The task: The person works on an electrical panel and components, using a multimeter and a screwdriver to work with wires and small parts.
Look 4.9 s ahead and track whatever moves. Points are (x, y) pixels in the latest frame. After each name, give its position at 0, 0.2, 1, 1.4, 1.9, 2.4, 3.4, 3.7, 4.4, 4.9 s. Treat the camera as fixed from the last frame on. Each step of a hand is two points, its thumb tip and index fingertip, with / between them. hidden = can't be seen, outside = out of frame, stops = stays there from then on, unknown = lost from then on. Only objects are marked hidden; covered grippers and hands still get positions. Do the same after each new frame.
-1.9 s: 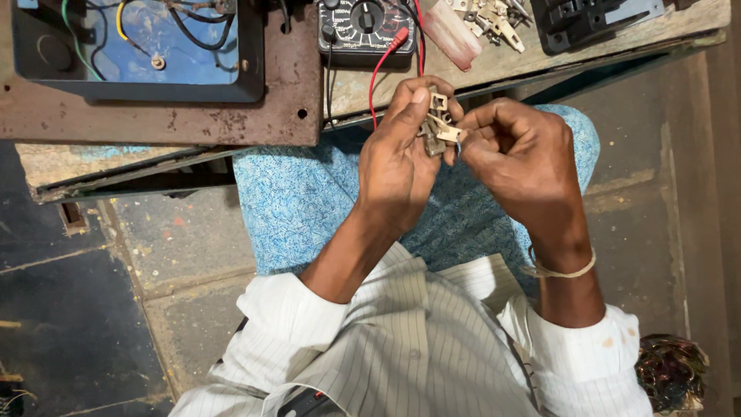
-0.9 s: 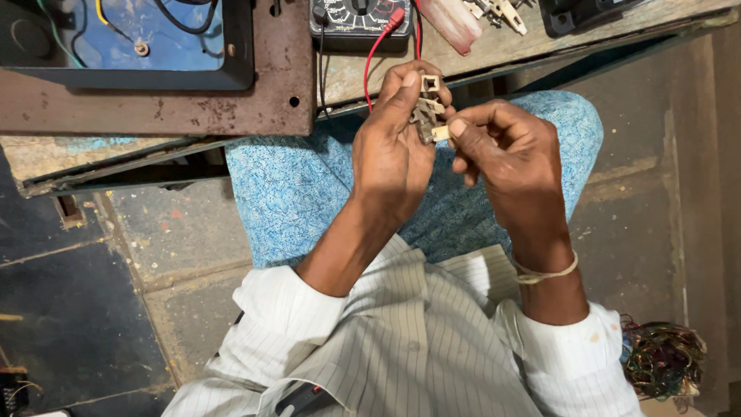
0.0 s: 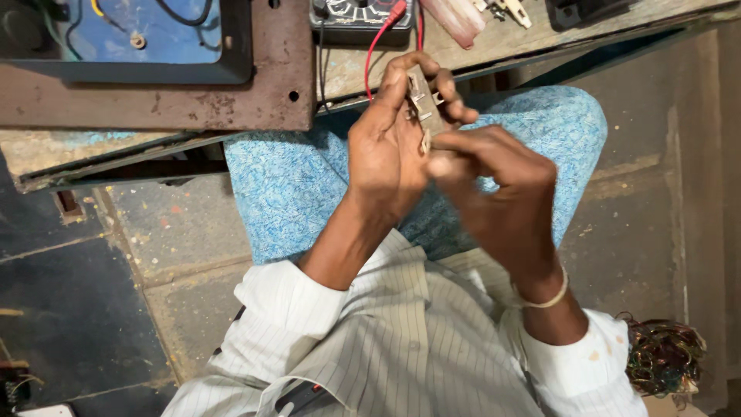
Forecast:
beige contact carrier block: (425, 107) (427, 103) (412, 98) (414, 96) (417, 99) (424, 105) (409, 99) (398, 99) (400, 104) (401, 111)
small beige slotted clip: (426, 142) (428, 142) (416, 136) (419, 135) (424, 139) (421, 138) (416, 136) (407, 136) (410, 140) (413, 146)
small beige slotted clip: (518, 12) (518, 12) outside (518, 15) (439, 105) (426, 116) (396, 129) (385, 130) (388, 135) (393, 140)
green and yellow screwdriver: hidden hidden outside outside outside outside outside outside outside (555, 40)
left hand: (394, 71)/(430, 68) (393, 69)/(431, 77) (371, 61)/(415, 63) (375, 57)/(419, 62) (379, 61)/(423, 73) (396, 67)/(427, 85) (378, 52)/(414, 72) (369, 55)/(405, 75) (366, 63)/(405, 79) (370, 68)/(407, 82)
right hand: (429, 162)/(438, 142) (503, 119)/(493, 112) (526, 15)/outside (524, 24)/(535, 24) (452, 106)/(452, 103) (440, 114)/(439, 121) outside outside (536, 14)/(534, 25) (490, 52)/(506, 57)

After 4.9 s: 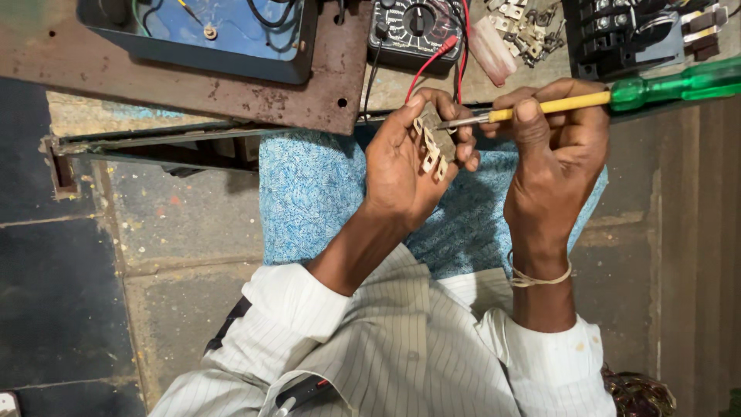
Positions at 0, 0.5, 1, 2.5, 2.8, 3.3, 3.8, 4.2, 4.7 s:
beige contact carrier block: (435, 138) (441, 148) (442, 149) (448, 153) (447, 154) (445, 156) (445, 148) stops
small beige slotted clip: (441, 170) (444, 180) stops
small beige slotted clip: (430, 161) (433, 171) (436, 172) (441, 173) (439, 174) (440, 175) (439, 171) stops
green and yellow screwdriver: (600, 100) (594, 103) (588, 118) (593, 113) (593, 111) (592, 116) (621, 118) (601, 127) (596, 131)
left hand: (414, 97)/(445, 114) (423, 105)/(452, 126) (426, 106)/(452, 129) (431, 109)/(463, 121) (432, 109)/(461, 124) (429, 112)/(454, 134) (427, 110)/(457, 126) stops
right hand: (527, 101)/(537, 107) (530, 112)/(538, 109) (531, 118)/(536, 120) (536, 114)/(541, 115) (532, 106)/(538, 112) (526, 123)/(540, 117) (569, 115)/(577, 118) (539, 128)/(554, 132) (531, 129)/(544, 138)

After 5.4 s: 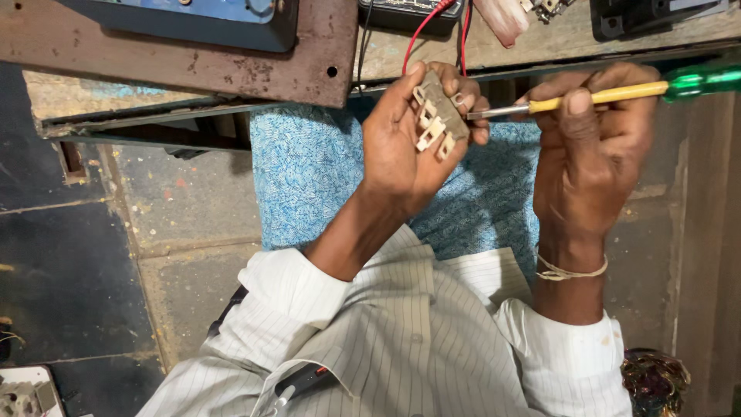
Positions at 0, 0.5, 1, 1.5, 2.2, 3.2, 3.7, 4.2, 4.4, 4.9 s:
beige contact carrier block: (440, 112) (436, 111) (438, 113) (447, 96) (461, 69) outside outside (513, 4) stops
green and yellow screwdriver: (643, 90) (616, 97) (622, 95) (459, 104) outside outside stops
left hand: (415, 65)/(447, 92) (411, 65)/(442, 92) (412, 66)/(445, 92) (400, 75)/(436, 76) (425, 32)/(463, 36) outside outside (500, 15)/outside (500, 14)/outside (511, 15)/outside
right hand: (580, 91)/(588, 94) (542, 103)/(556, 112) (542, 99)/(559, 102) (426, 160)/(459, 117) (597, 25)/(550, 42) outside (521, 2)/outside (525, 19)/outside (528, 17)/outside (538, 19)/outside

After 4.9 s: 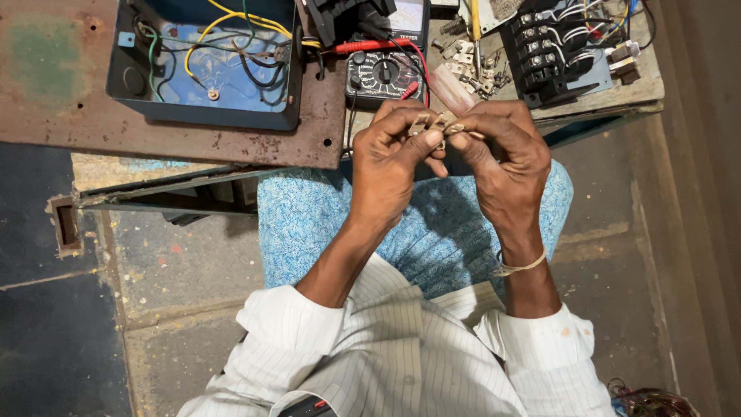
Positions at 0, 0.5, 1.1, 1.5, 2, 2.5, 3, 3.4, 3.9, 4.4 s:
beige contact carrier block: (439, 129) (446, 127) (446, 129) (445, 127) (448, 127) (464, 130) (470, 128) (467, 128) (465, 129) (466, 139)
left hand: (439, 133)/(442, 121) (437, 133)/(442, 120) (436, 132)/(443, 120) (434, 132)/(441, 122) (431, 135)/(439, 124) (452, 142)/(451, 132) (448, 139)/(455, 131) (449, 136)/(452, 134) (446, 135)/(449, 133) (454, 136)/(457, 134)
right hand: (454, 137)/(459, 123) (462, 140)/(469, 118) (461, 139)/(461, 116) (456, 137)/(460, 124) (459, 135)/(462, 125) (479, 137)/(482, 128) (483, 136)/(478, 135) (480, 138)/(477, 133) (479, 137)/(473, 134) (483, 149)/(488, 139)

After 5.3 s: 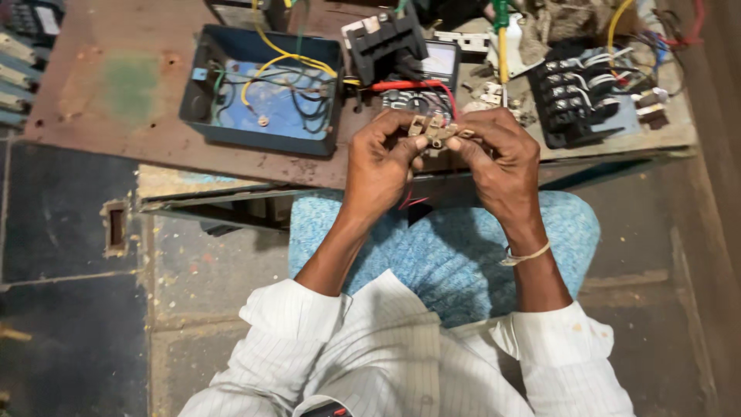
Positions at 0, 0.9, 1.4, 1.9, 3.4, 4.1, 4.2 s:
beige contact carrier block: (438, 133) (345, 143) (346, 137) (364, 151) stops
brown bar with metal contacts: (651, 109) (651, 109) (651, 109) (642, 115) (493, 157) (486, 160) (486, 158)
left hand: (423, 140)/(429, 126) (335, 154)/(332, 133) (346, 164)/(337, 140) (519, 185)/(532, 156) (482, 157)/(492, 143) (476, 172)/(483, 141) (475, 168)/(483, 139)
right hand: (452, 142)/(454, 126) (357, 146)/(358, 131) (383, 148)/(391, 109) (638, 124)/(657, 119) (484, 176)/(505, 145) (476, 182)/(484, 159) (473, 181)/(486, 158)

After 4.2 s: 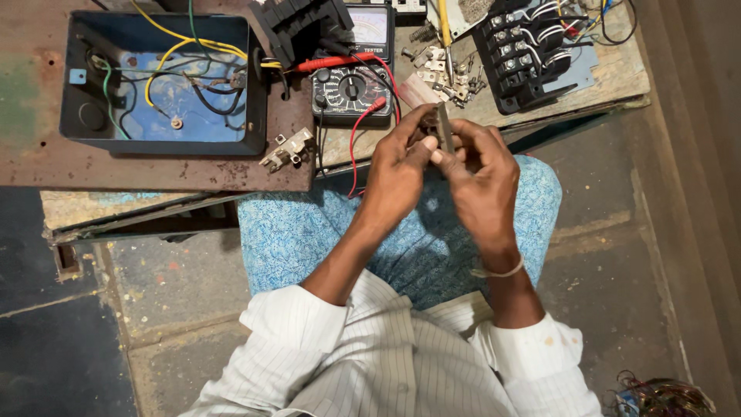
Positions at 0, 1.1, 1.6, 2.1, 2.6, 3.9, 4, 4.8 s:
brown bar with metal contacts: (443, 129) (448, 113) (443, 123) (454, 119) (478, 112) hidden hidden hidden
black multimeter with leads: (353, 67) (353, 67) (362, 51) (359, 52) (341, 69) stops
translucent pink plastic case: (419, 91) (419, 91) (425, 97) (426, 104) (431, 115) (424, 116) stops
left hand: (433, 142)/(439, 106) (409, 150)/(416, 102) (404, 145)/(419, 94) (390, 167)/(397, 131) (372, 160)/(372, 109) (426, 175)/(413, 134) stops
right hand: (433, 156)/(444, 128) (440, 116)/(445, 99) (437, 129)/(446, 100) (443, 111)/(451, 110) (449, 110)/(450, 99) (429, 129)/(436, 109) (429, 130)/(436, 109) (425, 130)/(443, 126)

